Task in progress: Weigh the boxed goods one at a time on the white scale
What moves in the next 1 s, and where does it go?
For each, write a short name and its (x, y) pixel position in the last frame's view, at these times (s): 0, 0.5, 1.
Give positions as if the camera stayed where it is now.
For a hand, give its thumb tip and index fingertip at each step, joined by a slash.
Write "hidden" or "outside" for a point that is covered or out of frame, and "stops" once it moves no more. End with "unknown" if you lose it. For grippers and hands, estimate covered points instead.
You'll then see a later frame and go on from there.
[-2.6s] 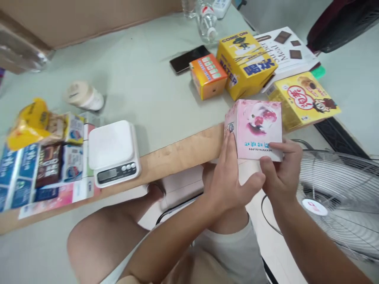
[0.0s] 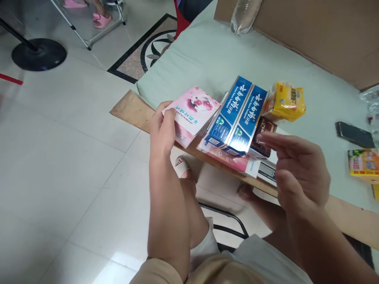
right hand: (267, 171)/(280, 138) (250, 177)/(254, 151) (252, 178)/(251, 158)

